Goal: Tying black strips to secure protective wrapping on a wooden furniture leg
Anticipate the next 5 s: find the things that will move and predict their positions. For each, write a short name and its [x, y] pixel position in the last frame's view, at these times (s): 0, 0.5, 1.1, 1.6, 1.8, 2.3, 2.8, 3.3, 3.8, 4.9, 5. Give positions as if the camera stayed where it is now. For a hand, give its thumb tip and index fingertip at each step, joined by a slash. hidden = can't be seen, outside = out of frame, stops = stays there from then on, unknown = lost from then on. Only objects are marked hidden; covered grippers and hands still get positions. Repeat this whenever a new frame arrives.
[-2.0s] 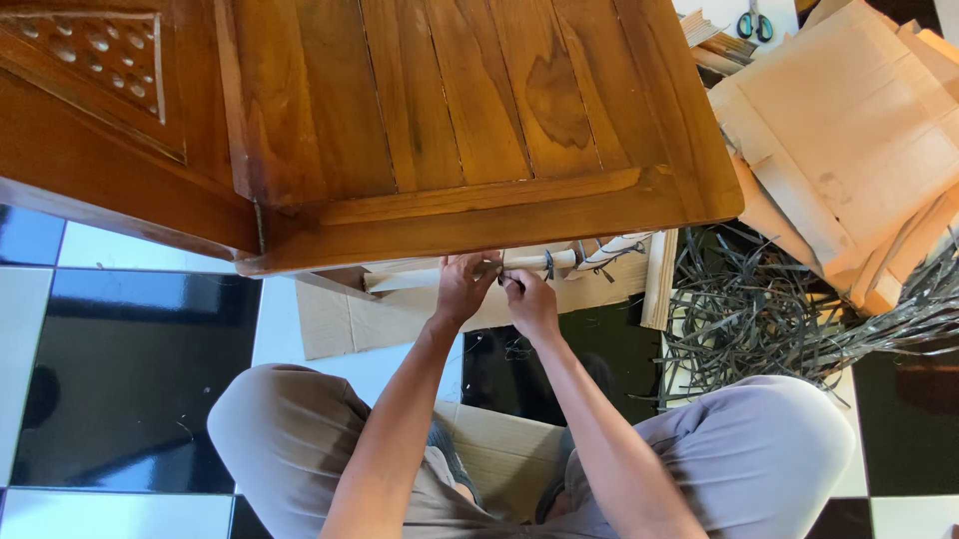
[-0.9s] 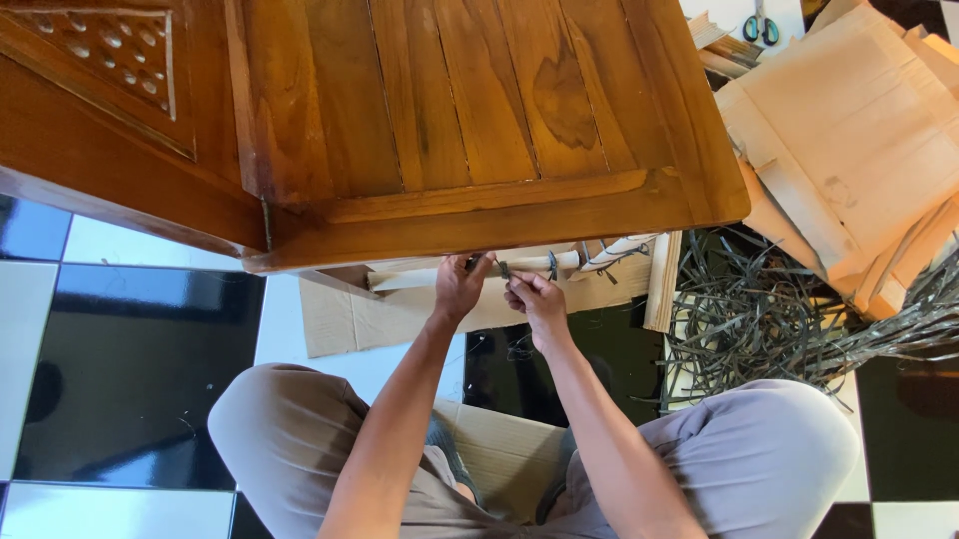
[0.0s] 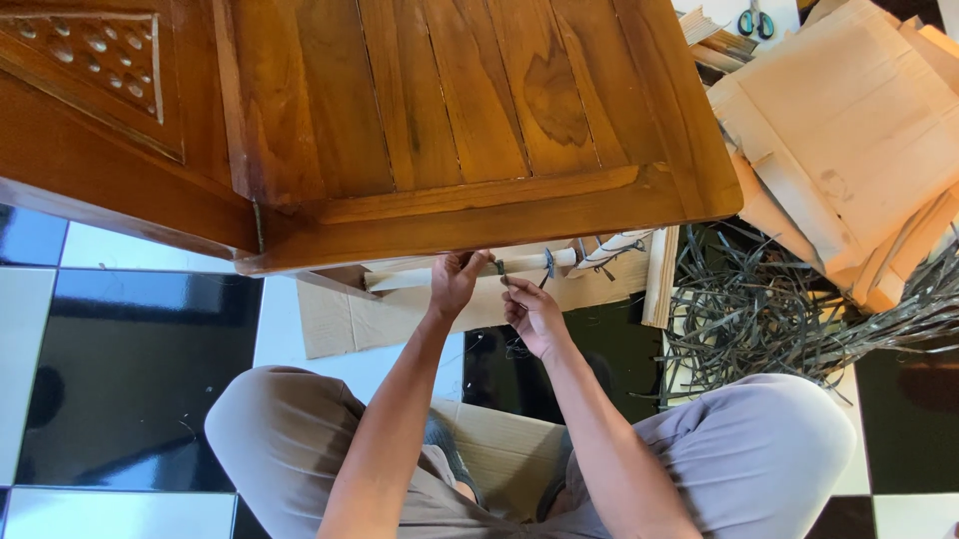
left hand: [490, 247]/[495, 252] [507, 263]/[503, 275] [497, 272]/[506, 262] [501, 273]/[503, 262] [500, 273]/[502, 266] [500, 270]/[507, 263] [498, 269]/[504, 265] [499, 267]/[502, 265] [503, 267]/[506, 267] [492, 251]/[489, 260] [494, 253]/[490, 261]
right hand: [510, 288]/[506, 278] [505, 281]/[503, 268] [510, 273]/[509, 273] [513, 271]/[518, 274] [514, 275]/[512, 271] [509, 274]/[510, 264] [509, 275]/[506, 267] [508, 275]/[508, 267] [505, 278]/[505, 269] [497, 293]/[497, 296] [497, 294]/[497, 297]

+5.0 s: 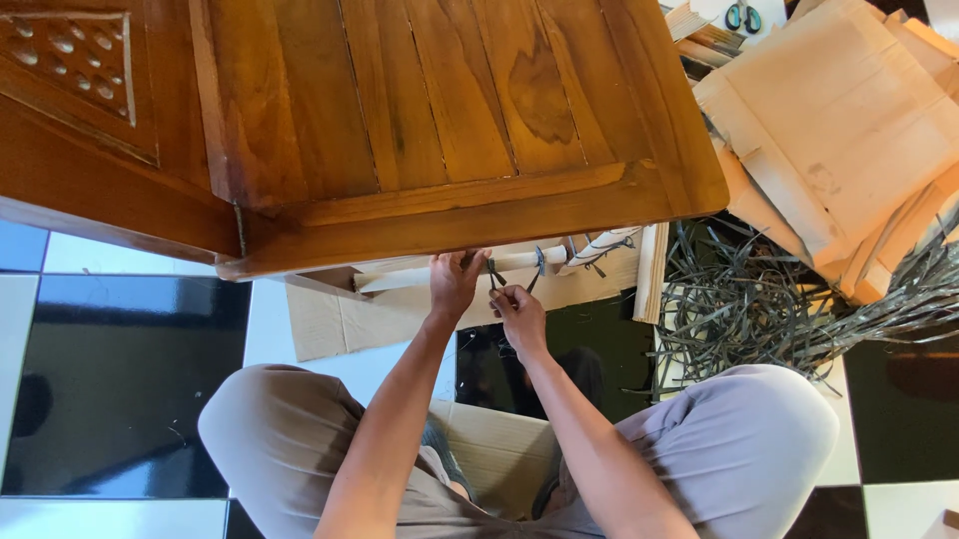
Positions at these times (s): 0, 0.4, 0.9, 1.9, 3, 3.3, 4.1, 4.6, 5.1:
black plastic strip: hidden hidden hidden hidden [500, 322] [477, 312] [467, 302] [467, 296] [463, 279]
left hand: [487, 253]/[484, 262] [496, 270]/[491, 255] [510, 269]/[505, 234] [574, 337]/[581, 334] [488, 335]/[490, 330] [450, 265]/[456, 248] [450, 254]/[444, 267] [450, 244]/[456, 247] [454, 255]/[442, 254]
right hand: [492, 294]/[492, 297] [507, 309]/[504, 311] [561, 321]/[557, 319] [617, 338]/[619, 326] [508, 308]/[504, 318] [476, 310]/[474, 305] [469, 293]/[467, 272] [469, 296]/[464, 270] [464, 285]/[457, 290]

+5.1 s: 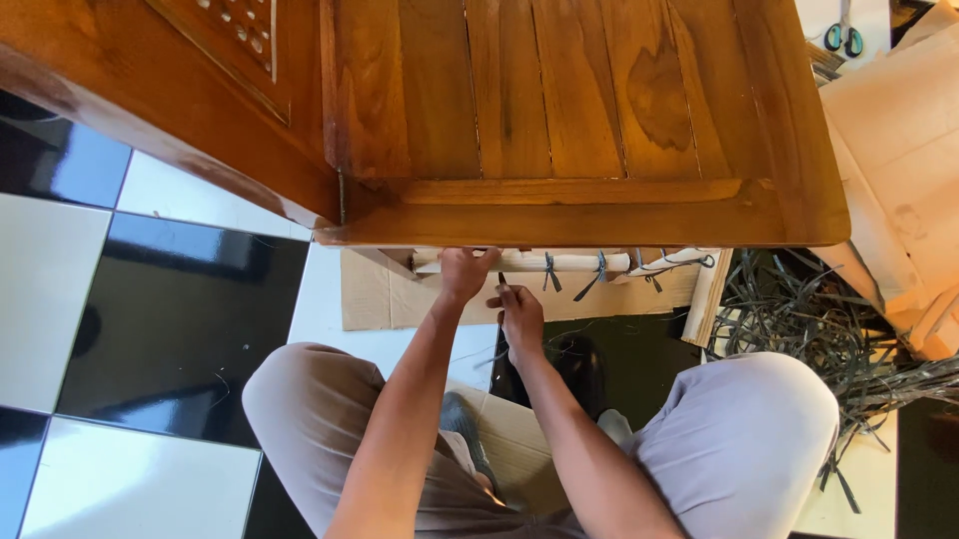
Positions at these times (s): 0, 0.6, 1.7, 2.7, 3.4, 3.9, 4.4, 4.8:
black plastic strip: [502, 280] [502, 262] [500, 264] [500, 270] [495, 272] [506, 266] [501, 263] [502, 259]
left hand: [496, 255]/[484, 252] [499, 262]/[499, 259] [503, 258]/[490, 258] [502, 262]/[503, 251] [500, 265]/[503, 259] stops
right hand: [504, 286]/[496, 290] [505, 240]/[505, 249] [525, 294]/[516, 287] [503, 283]/[506, 275] [498, 284]/[490, 278] [507, 267]/[516, 270] [503, 275]/[499, 273] [506, 267]/[501, 266]

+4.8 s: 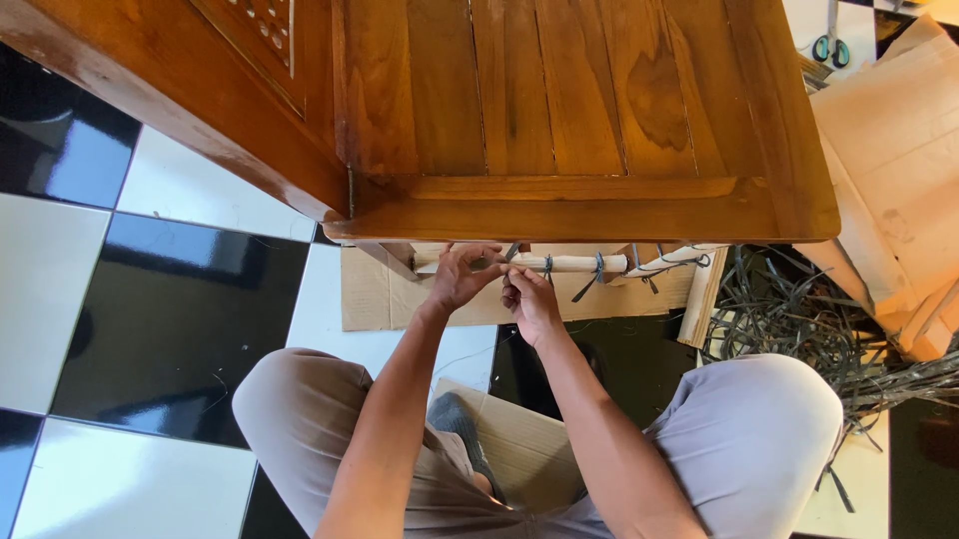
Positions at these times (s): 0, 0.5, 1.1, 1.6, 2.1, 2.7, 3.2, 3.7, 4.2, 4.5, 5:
left hand: [508, 268]/[502, 263] [496, 261]/[490, 265] [488, 245]/[483, 252] [492, 245]/[486, 252] [505, 267]/[499, 271] [494, 269]/[502, 258] [498, 267]/[499, 261] [496, 265]/[497, 260] [493, 267]/[498, 260] [488, 261]/[496, 255] [499, 264]/[498, 259]

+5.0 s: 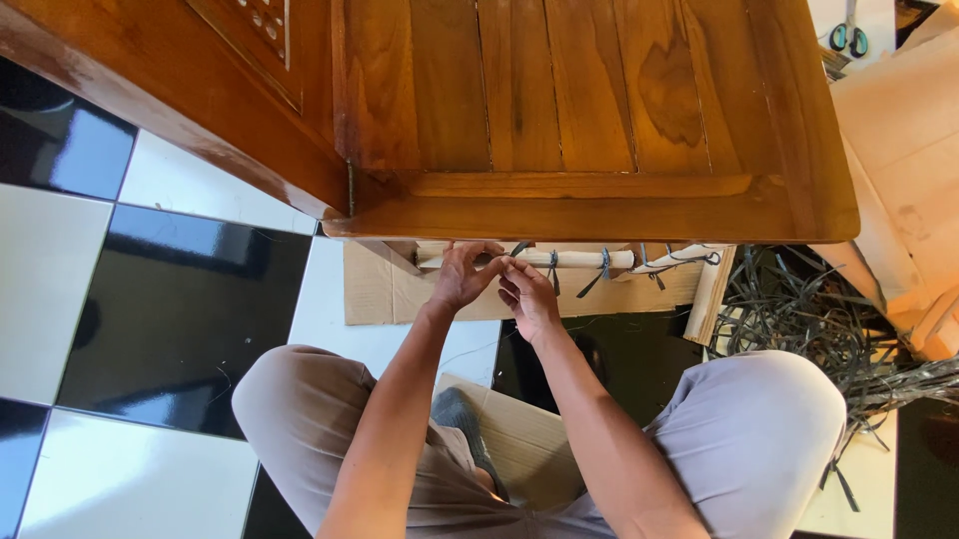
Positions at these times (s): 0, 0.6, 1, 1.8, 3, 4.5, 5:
black plastic strip: hidden hidden hidden hidden hidden [611, 339] [589, 329]
left hand: [504, 261]/[502, 256] [502, 259]/[503, 260] [498, 254]/[498, 255] [497, 250]/[491, 249] [607, 355]/[606, 352] [613, 330]/[606, 335] [592, 334]/[587, 329]
right hand: [503, 265]/[502, 260] [503, 265]/[504, 260] [502, 272]/[503, 270] [503, 297]/[504, 299] [625, 347]/[622, 344] [597, 347]/[598, 344] [588, 343]/[583, 333]

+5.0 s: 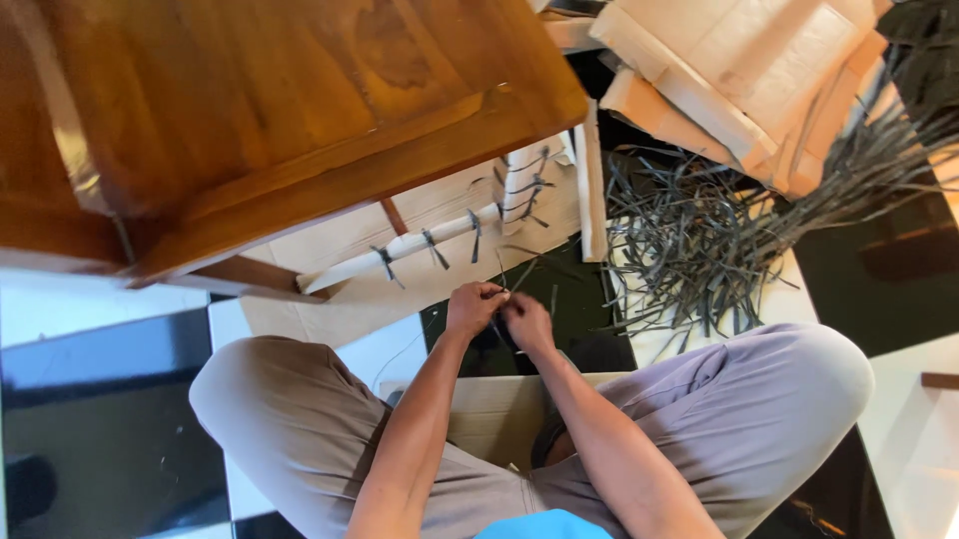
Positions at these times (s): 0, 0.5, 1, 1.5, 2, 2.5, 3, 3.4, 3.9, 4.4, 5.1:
black plastic strip: [503, 293] [461, 301] [408, 299] [389, 303] [385, 305] [368, 293] [351, 272] [344, 268] [351, 268] [358, 269] [350, 261]
left hand: [505, 297]/[502, 294] [467, 337]/[465, 333] [368, 293]/[373, 275] [348, 285]/[347, 258] [352, 260]/[349, 262] [342, 266]/[343, 261] [341, 267]/[345, 264] [334, 265]/[339, 267] [351, 269]/[349, 261] [351, 268]/[350, 261] [346, 263]/[347, 256]
right hand: [508, 307]/[503, 299] [455, 269]/[449, 270] [410, 315]/[407, 311] [391, 302]/[386, 291] [379, 286]/[375, 265] [370, 294]/[367, 283] [349, 270]/[358, 280] [345, 246]/[356, 245] [348, 232]/[362, 241] [368, 273]/[376, 254] [354, 277]/[364, 252]

